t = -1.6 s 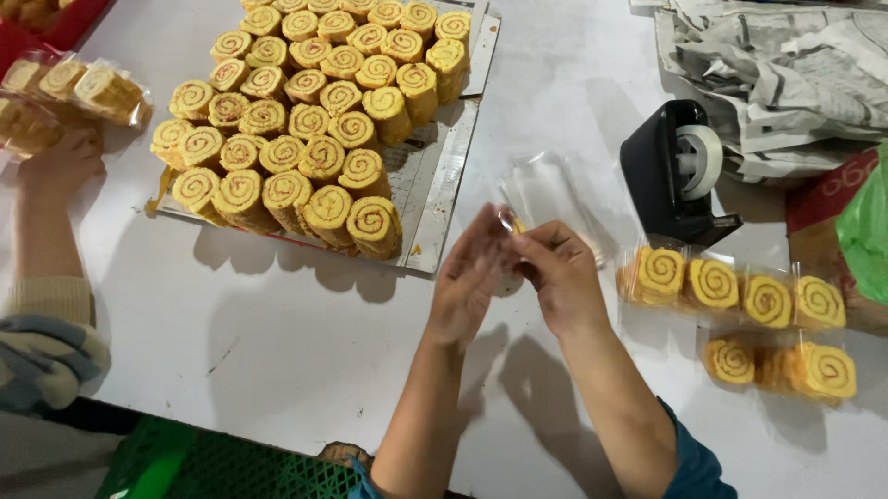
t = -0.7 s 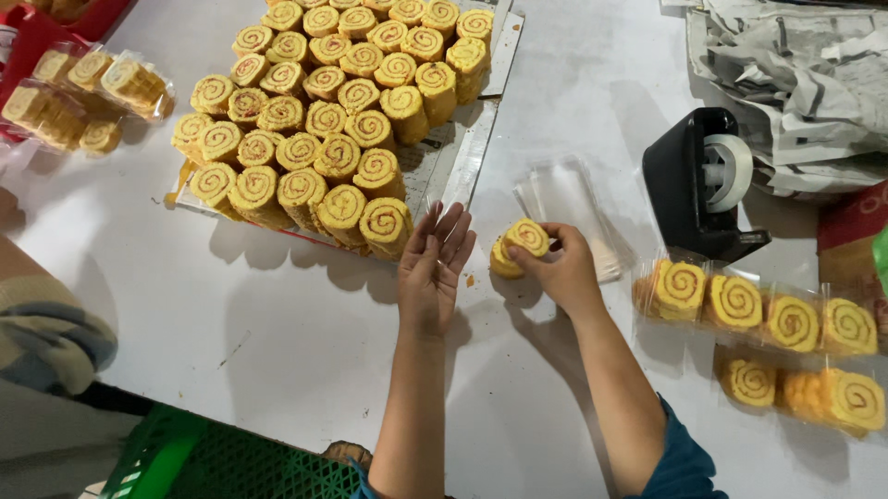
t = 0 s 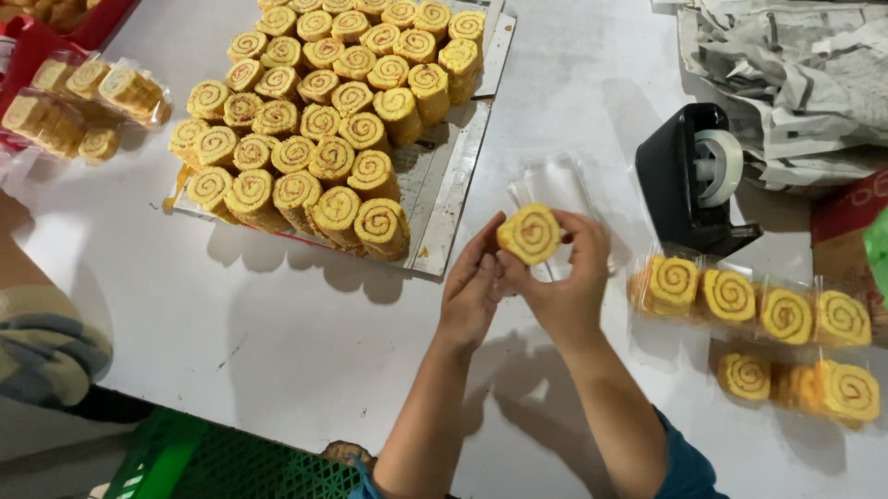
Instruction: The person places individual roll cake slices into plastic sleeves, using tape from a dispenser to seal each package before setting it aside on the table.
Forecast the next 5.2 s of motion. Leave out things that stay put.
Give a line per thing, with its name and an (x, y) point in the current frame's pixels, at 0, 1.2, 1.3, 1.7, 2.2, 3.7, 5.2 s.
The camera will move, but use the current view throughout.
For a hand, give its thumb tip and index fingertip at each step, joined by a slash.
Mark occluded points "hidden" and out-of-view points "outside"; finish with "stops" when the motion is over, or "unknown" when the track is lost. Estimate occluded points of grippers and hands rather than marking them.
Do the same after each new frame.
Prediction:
yellow roll cake slice: (530, 233) (504, 237) (505, 236) (494, 237) (501, 245) (506, 264) (522, 251)
clear plastic sleeve: (486, 270) (462, 272) (464, 272) (485, 252) (497, 249) (504, 263) (521, 249)
left hand: (488, 254)/(495, 217) (445, 245)/(487, 212) (446, 248)/(489, 211) (484, 244)/(488, 215) (489, 245)/(493, 228) (515, 262)/(506, 245) (509, 259)/(500, 244)
right hand: (501, 255)/(555, 212) (481, 267)/(523, 215) (482, 268)/(524, 215) (487, 280)/(520, 215) (508, 256)/(517, 225) (552, 246)/(557, 253) (531, 261)/(544, 243)

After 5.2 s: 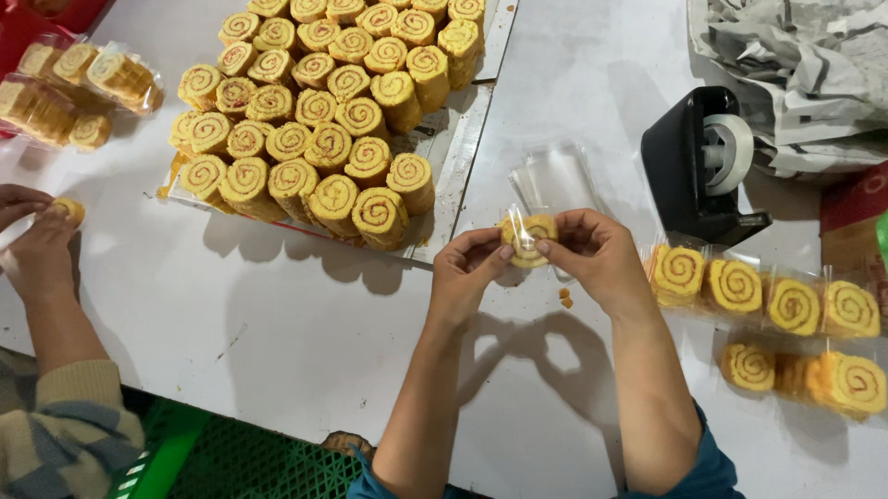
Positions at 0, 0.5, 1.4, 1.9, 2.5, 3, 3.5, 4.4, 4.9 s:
yellow roll cake slice: (527, 238) (528, 241) (572, 286) (554, 277) (552, 280) (557, 273) (558, 267) (682, 341) (747, 372)
clear plastic sleeve: (526, 237) (528, 243) (571, 288) (554, 278) (551, 281) (557, 273) (558, 269) (683, 339) (747, 372)
left hand: (514, 247)/(504, 231) (525, 258)/(506, 235) (567, 294)/(555, 271) (548, 283)/(537, 264) (549, 287)/(531, 263) (555, 283)/(533, 258) (556, 282)/(539, 255) (611, 336)/(609, 303) (582, 305)/(585, 291)
right hand: (536, 249)/(549, 230) (535, 255)/(550, 231) (748, 211)/(746, 215) (751, 228)/(756, 241) (748, 240)/(753, 236) (662, 265)/(657, 243) (562, 274)/(586, 215) (692, 374)/(709, 355) (763, 399)/(778, 387)

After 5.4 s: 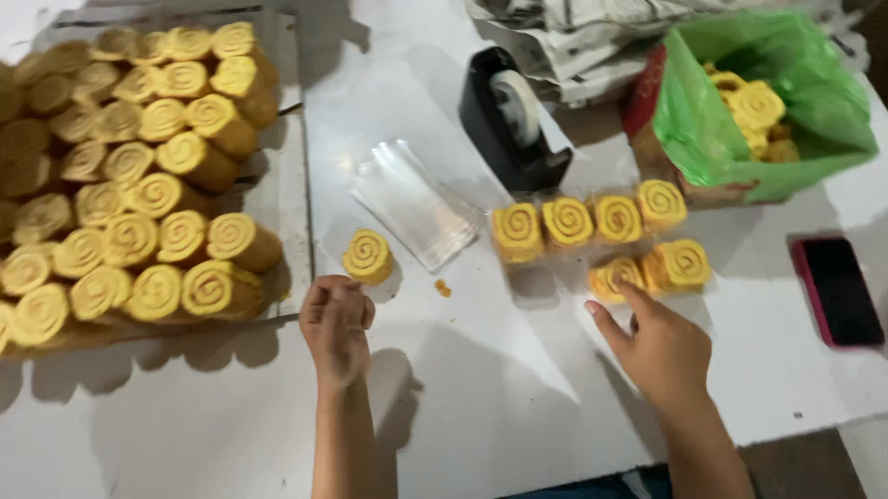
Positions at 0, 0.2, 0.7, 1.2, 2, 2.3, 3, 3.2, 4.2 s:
yellow roll cake slice: (366, 252) (366, 252) (366, 252) (366, 252) (366, 252) (366, 252) (364, 252) (366, 249) (335, 247)
clear plastic sleeve: hidden hidden hidden hidden (382, 240) (346, 281) (263, 297) (263, 299) (289, 311)
left hand: (346, 283)/(358, 283) (265, 287)/(285, 288) (261, 280)/(282, 282) (268, 280)/(283, 278) (274, 278)/(279, 271) (237, 344)/(324, 253) (265, 296)/(244, 251) (266, 294)/(248, 252) (201, 320)/(302, 245)
right hand: (588, 310)/(612, 278) (479, 302)/(466, 289) (415, 254)/(425, 244) (427, 258)/(430, 243) (420, 229)/(408, 216) (379, 248)/(364, 244) (346, 291)/(359, 222) (346, 290)/(361, 219) (306, 288)/(341, 201)

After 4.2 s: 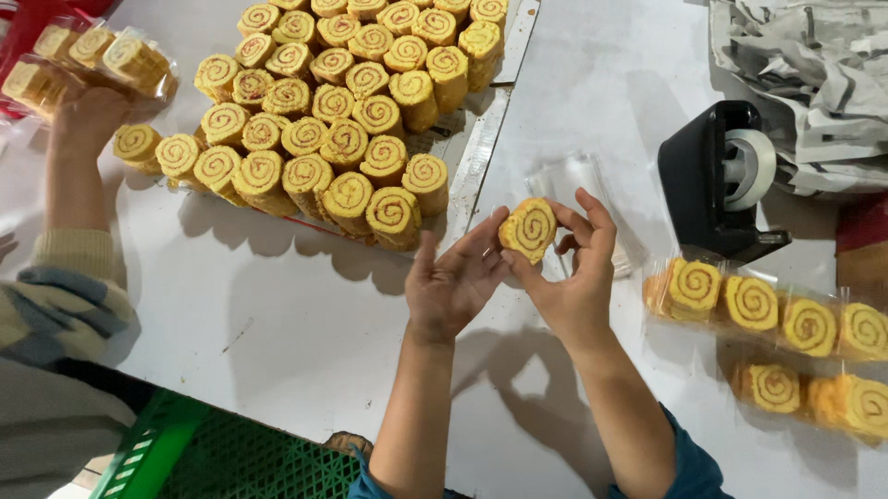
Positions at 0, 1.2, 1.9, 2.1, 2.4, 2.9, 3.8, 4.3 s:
yellow roll cake slice: (529, 229) (500, 235) (500, 244) (505, 249) (509, 251) (519, 252) (520, 250) (528, 249)
clear plastic sleeve: (469, 266) (494, 244) (503, 248) (509, 253) (514, 255) (519, 252) (522, 253) (529, 249)
left hand: (400, 239)/(504, 214) (494, 237)/(497, 221) (503, 240)/(506, 232) (510, 248)/(508, 236) (517, 253)/(512, 240) (535, 260)/(529, 242) (524, 261)/(523, 222) (538, 267)/(528, 236)
right hand: (504, 255)/(584, 193) (515, 256)/(546, 210) (563, 219)/(579, 203) (560, 233)/(560, 242) (555, 242)/(555, 247) (537, 260)/(542, 268) (536, 258)/(546, 241) (536, 252)/(548, 241)

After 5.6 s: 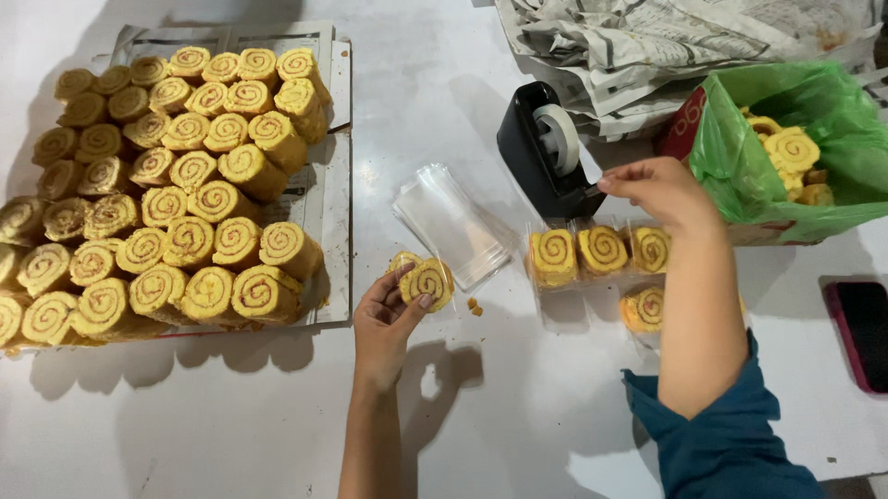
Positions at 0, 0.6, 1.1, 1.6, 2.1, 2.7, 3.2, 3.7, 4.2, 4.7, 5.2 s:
yellow roll cake slice: (426, 284) (421, 285) (425, 289) (426, 286) (429, 285) (431, 284) (463, 296) (655, 321) (657, 312) (655, 308) (646, 316)
clear plastic sleeve: (427, 286) (422, 286) (426, 292) (426, 287) (428, 288) (431, 285) (463, 296) (656, 320) (657, 312) (655, 308) (646, 316)
left hand: (431, 298)/(409, 265) (426, 299)/(404, 267) (429, 303)/(407, 268) (427, 299)/(405, 269) (441, 301)/(413, 265) (439, 300)/(409, 261) (467, 319)/(420, 257) (433, 307)/(425, 269) (378, 304)/(381, 277) (355, 308)/(368, 278) (355, 285)/(375, 279)
right hand: (601, 186)/(606, 179) (598, 212)/(606, 207) (606, 204)/(610, 201) (590, 209)/(587, 204) (434, 296)/(421, 239) (443, 298)/(474, 220) (474, 316)/(480, 295) (663, 340)/(686, 314) (615, 333)/(666, 315) (627, 329)/(658, 300) (424, 283)/(443, 256)

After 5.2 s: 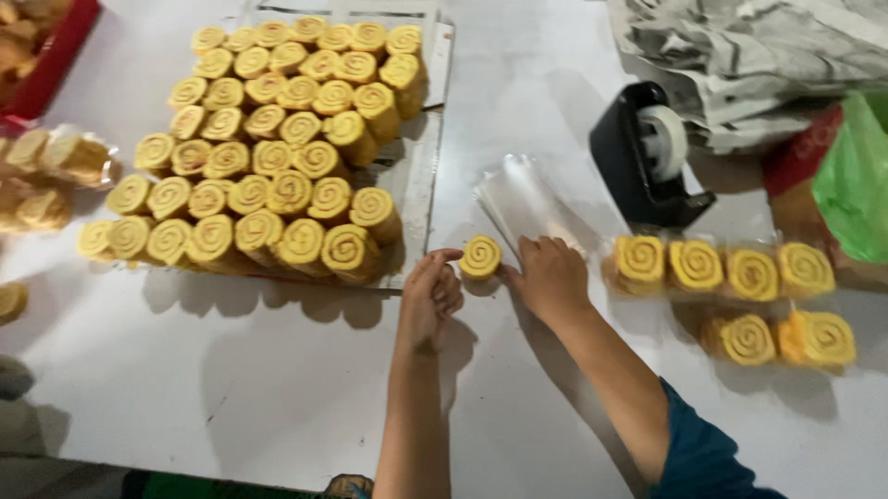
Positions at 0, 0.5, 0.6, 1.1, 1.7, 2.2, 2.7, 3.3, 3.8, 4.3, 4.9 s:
yellow roll cake slice: (480, 255) (480, 255) (480, 255) (480, 255) (480, 255) (480, 255) (480, 255) (480, 255) (480, 255) (482, 247) (493, 227)
clear plastic sleeve: hidden hidden (520, 223) (515, 231) (523, 275) (501, 271) (405, 273) (380, 277) (386, 269) (398, 275) (440, 272)
clear plastic sleeve: hidden hidden hidden hidden hidden (538, 250) (564, 224) (541, 232) hidden hidden hidden
left hand: (439, 256)/(458, 253) (428, 254)/(450, 249) (415, 250)/(447, 249) (429, 252)/(436, 246) (493, 323)/(488, 252) (478, 271)/(463, 284) (429, 257)/(414, 268) (389, 254)/(377, 261) (377, 257)/(369, 240) (386, 254)/(386, 238) (440, 258)/(440, 235)
right hand: (500, 267)/(522, 244) (530, 253)/(538, 259) (531, 254)/(538, 260) (542, 242)/(547, 242) (557, 243)/(542, 239) (555, 223)/(556, 210) (605, 195)/(605, 183) (552, 246)/(554, 227) (454, 288)/(494, 238) (462, 272)/(494, 241) (478, 261)/(507, 201)

